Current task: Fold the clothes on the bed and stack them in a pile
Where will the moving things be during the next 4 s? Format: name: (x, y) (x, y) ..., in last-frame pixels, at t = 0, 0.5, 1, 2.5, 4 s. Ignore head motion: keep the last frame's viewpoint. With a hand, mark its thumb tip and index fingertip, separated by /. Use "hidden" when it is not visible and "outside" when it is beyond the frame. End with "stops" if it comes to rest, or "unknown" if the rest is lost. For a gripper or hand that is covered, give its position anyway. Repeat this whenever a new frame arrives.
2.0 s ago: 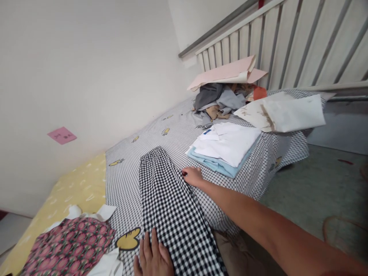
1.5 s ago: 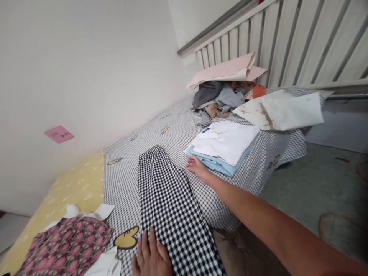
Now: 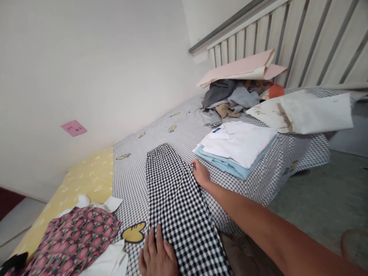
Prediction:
black and white checkered pants: (181, 215) (183, 217) (182, 218) (183, 232) (187, 240)
left hand: (161, 242)/(156, 227) (162, 243)/(158, 227) (162, 242)/(157, 226) (163, 243)/(158, 228) outside/(180, 248)
right hand: (194, 167)/(190, 164) (194, 172)/(185, 164) (197, 166)/(193, 160) (160, 208)/(156, 193) (198, 182)/(195, 173)

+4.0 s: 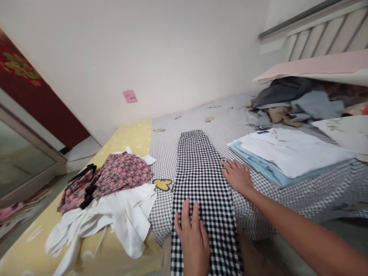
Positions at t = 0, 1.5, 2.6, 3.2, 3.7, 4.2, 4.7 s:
black and white checkered pants: (204, 203) (204, 199) (206, 213) (206, 208) (206, 202) stops
left hand: (195, 225)/(197, 205) (206, 223)/(208, 203) outside outside outside outside outside
right hand: (224, 169)/(222, 161) (210, 176)/(207, 168) outside outside outside/(212, 271) outside/(213, 270) outside/(214, 274)

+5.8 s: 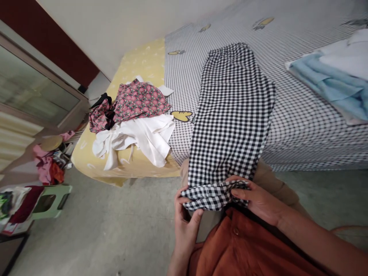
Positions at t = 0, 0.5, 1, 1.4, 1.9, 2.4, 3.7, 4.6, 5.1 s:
black and white checkered pants: (230, 129) (227, 131) (227, 129) (230, 129) (229, 128) (229, 129) (229, 141) (233, 138) (235, 137)
left hand: (199, 208)/(190, 204) (184, 196)/(181, 200) (182, 194)/(179, 198) (187, 197)/(183, 200) (196, 199)/(189, 198) (188, 196)/(183, 200) (195, 219)/(201, 227) unknown
right hand: (231, 191)/(226, 185) (232, 202)/(219, 166) (225, 196)/(227, 183) (226, 196)/(228, 192) (232, 192)/(223, 184) (225, 189)/(227, 186) (263, 224)/(250, 209) unknown

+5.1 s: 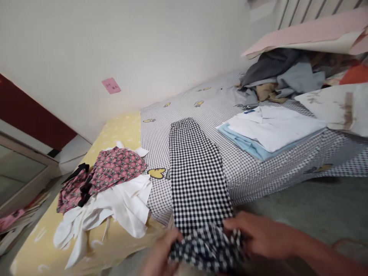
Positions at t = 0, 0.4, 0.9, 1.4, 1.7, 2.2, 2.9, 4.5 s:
black and white checkered pants: (200, 192) (196, 171) (196, 167) (196, 172) (197, 170) (197, 169) stops
left hand: (178, 262)/(183, 249) (173, 169)/(170, 166) (175, 167)/(174, 158) (175, 171)/(175, 166) (170, 191)/(172, 185) (163, 212)/(165, 207) (175, 209)/(176, 215) (178, 196)/(184, 206)
right hand: (237, 256)/(231, 248) (207, 153)/(206, 157) (205, 151)/(203, 145) (184, 164)/(182, 158) (185, 164)/(183, 157) (185, 163)/(184, 157) (185, 163)/(184, 156) (184, 161)/(182, 154)

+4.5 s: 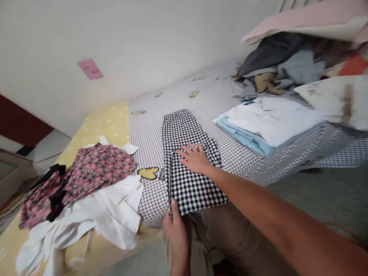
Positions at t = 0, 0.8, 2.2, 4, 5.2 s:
black and white checkered pants: (191, 165) (191, 162) (193, 162) (181, 197) (179, 192)
right hand: (179, 159)/(177, 151) (240, 158)/(229, 158) (237, 188)/(231, 198) (208, 246)/(208, 252) (174, 174)/(177, 171)

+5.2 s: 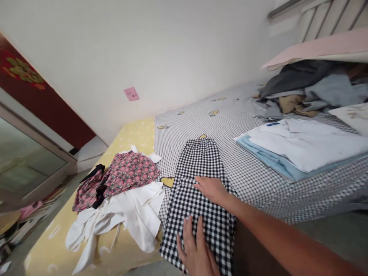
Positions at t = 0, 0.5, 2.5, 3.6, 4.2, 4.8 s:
black and white checkered pants: (198, 203) (203, 197) (195, 217) (200, 221) (201, 216) (203, 213)
left hand: (200, 240)/(199, 218) (199, 187)/(194, 178) unknown
right hand: (195, 184)/(197, 183) (203, 182)/(196, 173) (204, 179)/(196, 182) (194, 194)/(187, 183) (192, 192)/(186, 181) (209, 189)/(207, 173)

